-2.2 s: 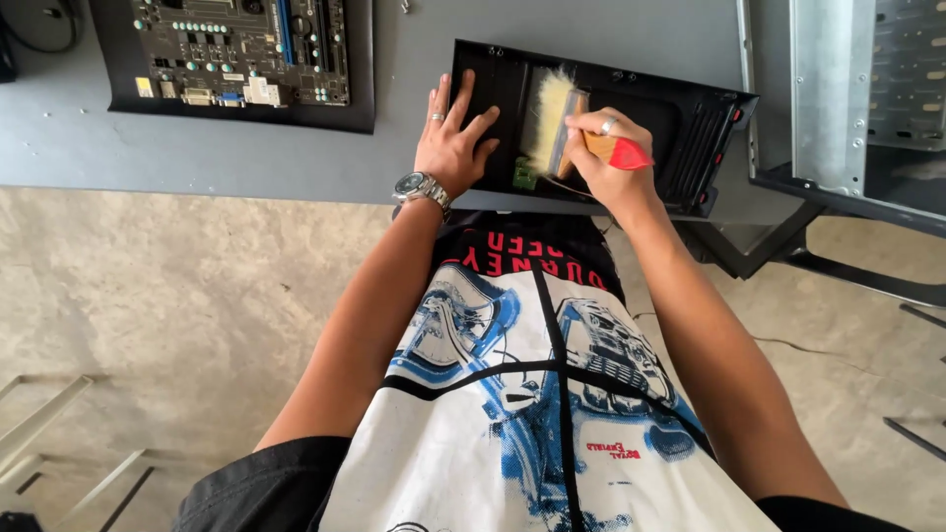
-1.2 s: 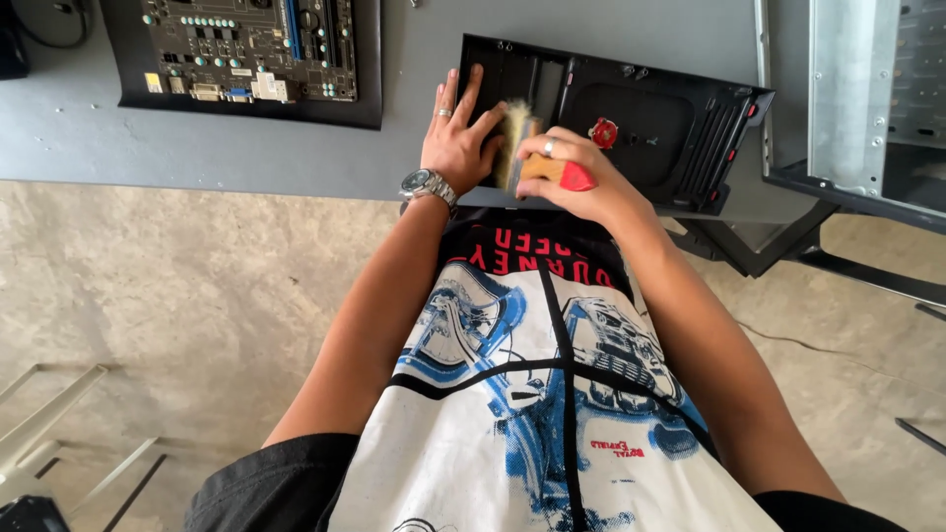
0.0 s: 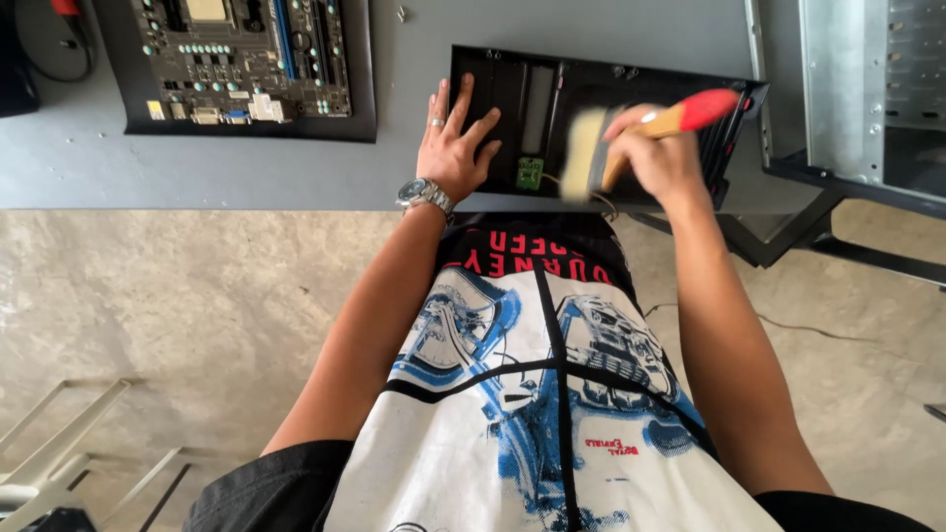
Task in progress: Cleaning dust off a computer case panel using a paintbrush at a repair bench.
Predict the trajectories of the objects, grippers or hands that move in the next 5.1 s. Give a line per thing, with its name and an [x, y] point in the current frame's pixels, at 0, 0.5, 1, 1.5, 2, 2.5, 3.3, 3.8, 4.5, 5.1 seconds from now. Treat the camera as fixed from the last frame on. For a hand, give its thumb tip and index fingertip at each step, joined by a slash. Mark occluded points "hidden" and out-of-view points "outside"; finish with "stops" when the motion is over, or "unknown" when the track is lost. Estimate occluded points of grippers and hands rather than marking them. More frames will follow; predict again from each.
wooden paintbrush with red tip: [639, 133] [636, 110] [637, 107] [547, 80] [647, 108] [619, 156] [690, 108] [765, 201] [802, 182] [704, 134]
black plastic case front panel: [600, 127] [602, 125] [598, 121] [603, 116] [597, 113] [597, 110] [599, 108] [604, 108] [604, 108] [583, 104]
thin orange panel wire: [591, 197] [591, 197] [591, 197] [591, 197] [591, 197] [591, 197] [591, 197] [576, 165] [639, 191] [491, 85]
left hand: [496, 139]/[498, 113] [496, 138]/[498, 111] [495, 135]/[496, 109] [497, 135]/[497, 108] [496, 134]/[496, 106] [496, 134]/[497, 104] [496, 134]/[497, 103] [637, 196]/[631, 201] [615, 172]/[625, 175] [542, 133]/[514, 132]
right hand: [618, 140]/[608, 137] [631, 100]/[635, 93] [622, 97]/[627, 90] [536, 71]/[542, 62] [634, 98]/[630, 94] [619, 146]/[642, 157] [675, 91]/[704, 129] [752, 187]/[756, 199] [789, 163]/[791, 181] [687, 129]/[691, 131]

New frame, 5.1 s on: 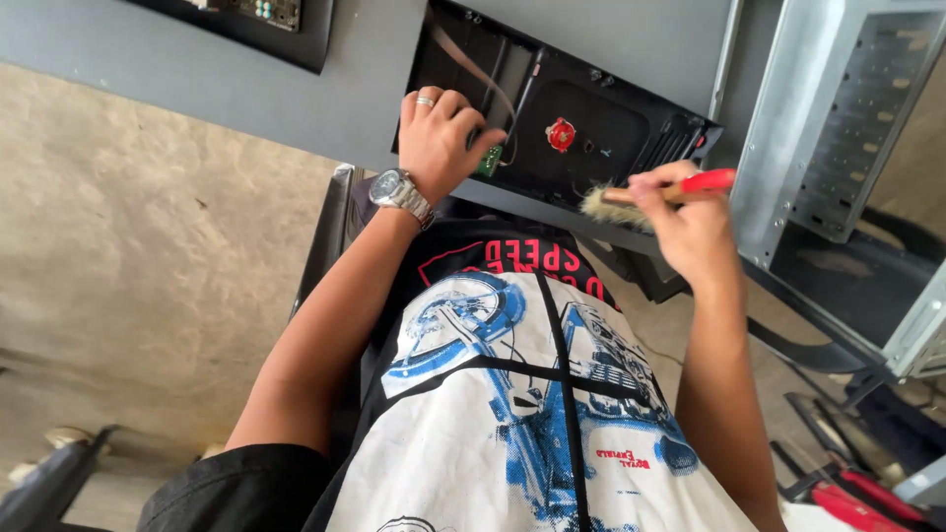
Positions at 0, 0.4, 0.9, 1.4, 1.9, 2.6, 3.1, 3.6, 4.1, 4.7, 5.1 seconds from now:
wooden paintbrush with red tip: [653, 194] [528, 182] [524, 187] [551, 183] [522, 185] [508, 148] [510, 177] [518, 142] [562, 179] [552, 149] [595, 115]
black plastic case front panel: [554, 118] [543, 123] [530, 122] [532, 123] [533, 120] [565, 118] [572, 127] [570, 121] [568, 131] stops
thin orange panel wire: [470, 65] [587, 56] stops
left hand: [507, 135]/[479, 124] [502, 195]/[510, 122] [487, 203]/[507, 123] [487, 202]/[505, 123] [489, 202]/[507, 123] [497, 202]/[515, 122] [495, 198]/[517, 126] [489, 189]/[507, 128] [490, 191]/[508, 107] [488, 195]/[501, 102] [487, 195]/[498, 101]
right hand: [640, 184]/[643, 186] [509, 201]/[517, 191] [526, 192]/[538, 190] [515, 174]/[531, 188] [495, 183]/[515, 195] [498, 149]/[529, 164] [517, 175]/[525, 182] [500, 160]/[526, 168] [556, 191]/[552, 159] [555, 161]/[550, 133] [586, 110]/[591, 90]

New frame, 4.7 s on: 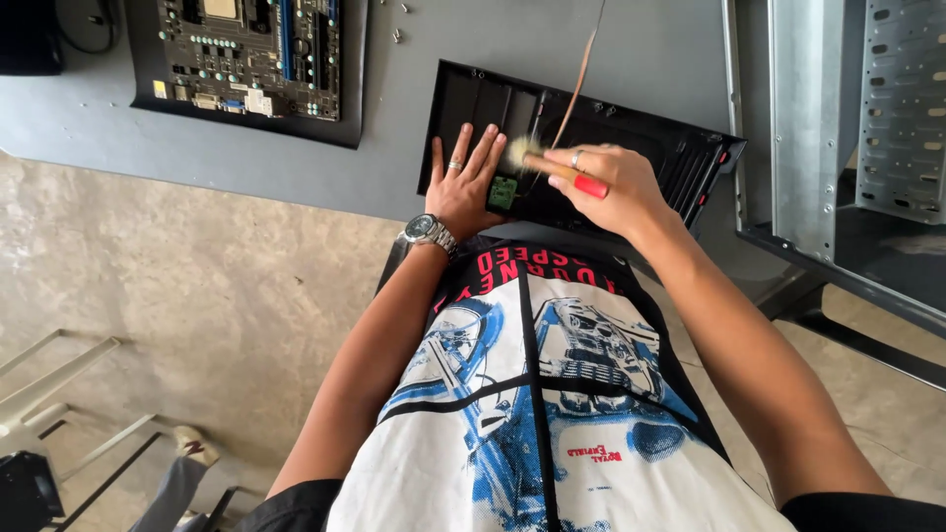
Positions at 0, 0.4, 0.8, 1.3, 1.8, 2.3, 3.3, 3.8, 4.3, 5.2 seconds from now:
wooden paintbrush with red tip: [553, 167] [578, 125] [556, 114] [656, 169] [694, 203] [645, 203] [599, 157] [582, 196] [629, 168] [609, 204]
thin orange panel wire: [582, 74] [582, 74] [582, 74] [582, 74] [616, 96] [492, 69] [474, 69] stops
left hand: [506, 221]/[503, 136] [507, 222]/[501, 136] [510, 223]/[500, 137] [511, 219]/[502, 134] [554, 192]/[539, 151] [512, 172]/[498, 171] [506, 161]/[493, 149] [500, 162]/[500, 137] stops
right hand: [557, 177]/[548, 153] [569, 123]/[568, 104] [564, 112]/[542, 101] [632, 173]/[641, 145] [680, 211]/[686, 184] [632, 212]/[631, 189] [574, 161]/[579, 132] [569, 191]/[553, 175] [624, 187]/[625, 168] [599, 235]/[608, 217]

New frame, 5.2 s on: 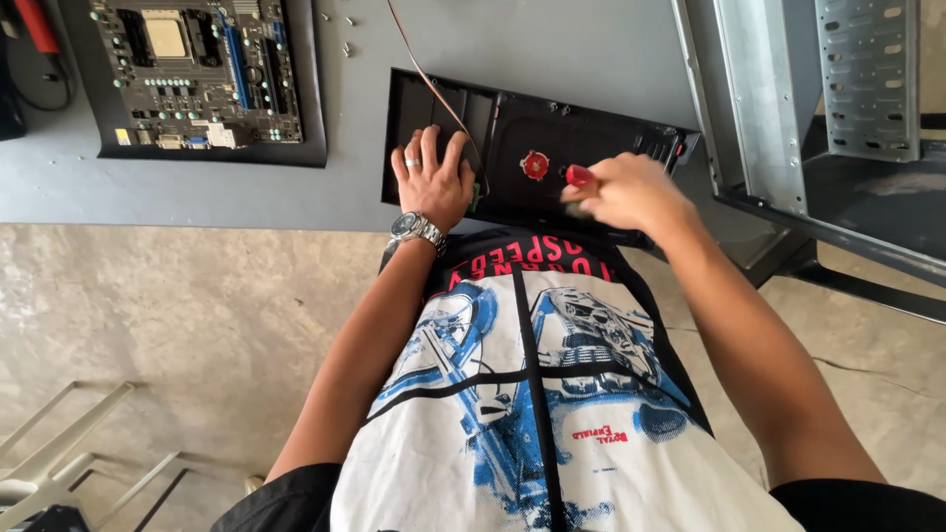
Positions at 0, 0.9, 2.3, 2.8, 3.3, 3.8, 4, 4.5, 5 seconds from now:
wooden paintbrush with red tip: [579, 189] [565, 142] [576, 206] [568, 202] [589, 157] [665, 167] [664, 175] [722, 235] [723, 244]
left hand: [466, 165]/[463, 136] [467, 168]/[462, 138] [466, 167]/[463, 139] [466, 165]/[463, 136] [466, 165]/[463, 136] [467, 164]/[463, 135] [470, 160]/[464, 137] [610, 196]/[607, 194] [571, 195]/[568, 192]
right hand: [574, 221]/[581, 202] [540, 148]/[537, 129] [569, 220]/[562, 208] [574, 214]/[570, 202] [588, 169]/[585, 146] [660, 185]/[653, 156] [658, 183]/[657, 153] [708, 235]/[723, 209] [703, 241]/[718, 219]

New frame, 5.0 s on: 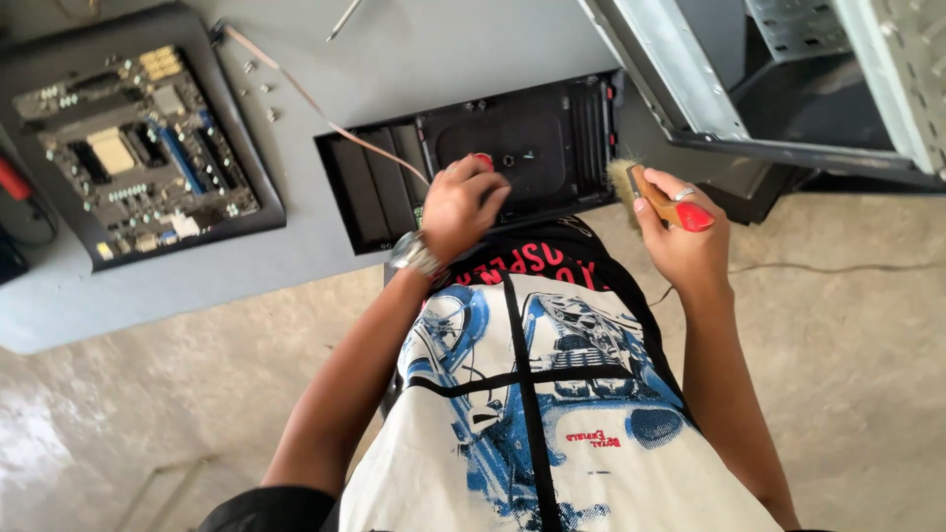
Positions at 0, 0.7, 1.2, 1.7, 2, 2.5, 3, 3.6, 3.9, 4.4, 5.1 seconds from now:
wooden paintbrush with red tip: [659, 198] [563, 142] [607, 182] [627, 90] [532, 121] [618, 80] [556, 153] [606, 130] [597, 160] [507, 183] [474, 166]
left hand: [505, 190]/[501, 188] [364, 270]/[348, 260] [537, 226]/[507, 186] [365, 256]/[381, 293] [386, 271]/[348, 196] [471, 260]/[472, 277] [480, 245]/[475, 251] [410, 182]/[401, 171] [452, 151]/[452, 141] [294, 278]/[311, 279] [413, 208]/[382, 178]
right hand: [639, 200]/[646, 174] [545, 142]/[545, 101] [575, 172]/[568, 165] [659, 19]/[650, 40] [503, 104]/[522, 108] outside/[685, 16] [612, 69]/[587, 114] [610, 70]/[617, 101] [566, 162]/[574, 153] [501, 196]/[489, 177] [464, 182]/[452, 166]

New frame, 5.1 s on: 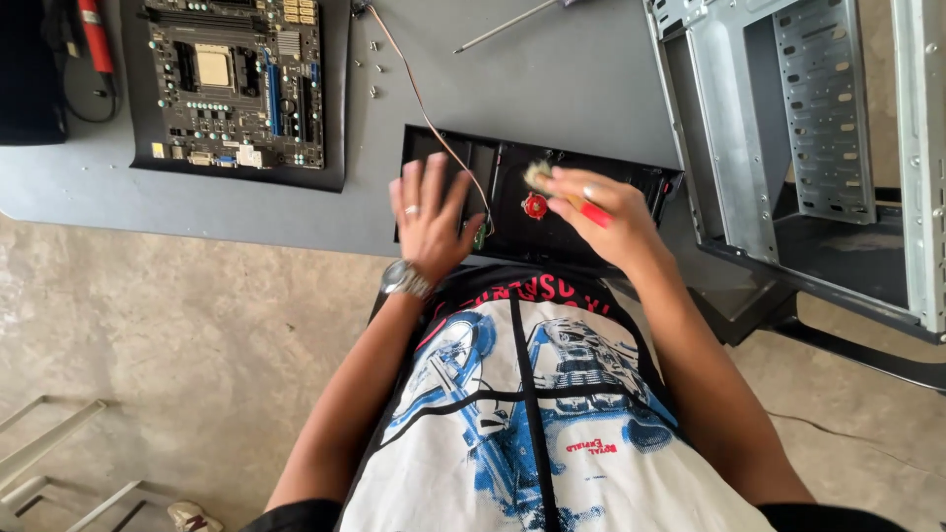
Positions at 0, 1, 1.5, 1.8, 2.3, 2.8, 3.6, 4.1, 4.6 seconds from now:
wooden paintbrush with red tip: [563, 192] [569, 208] [543, 210] [553, 207] [561, 204] [568, 211] [573, 212] [588, 194] [659, 226]
left hand: [475, 211]/[463, 175] [474, 205]/[491, 164] stops
right hand: [548, 202]/[544, 185] [558, 224]/[553, 217] [535, 198]/[537, 192] [544, 193]/[551, 185] [537, 215]/[540, 209] [561, 226]/[570, 213] [554, 228]/[543, 207] [575, 202]/[565, 194] [647, 211]/[647, 202]

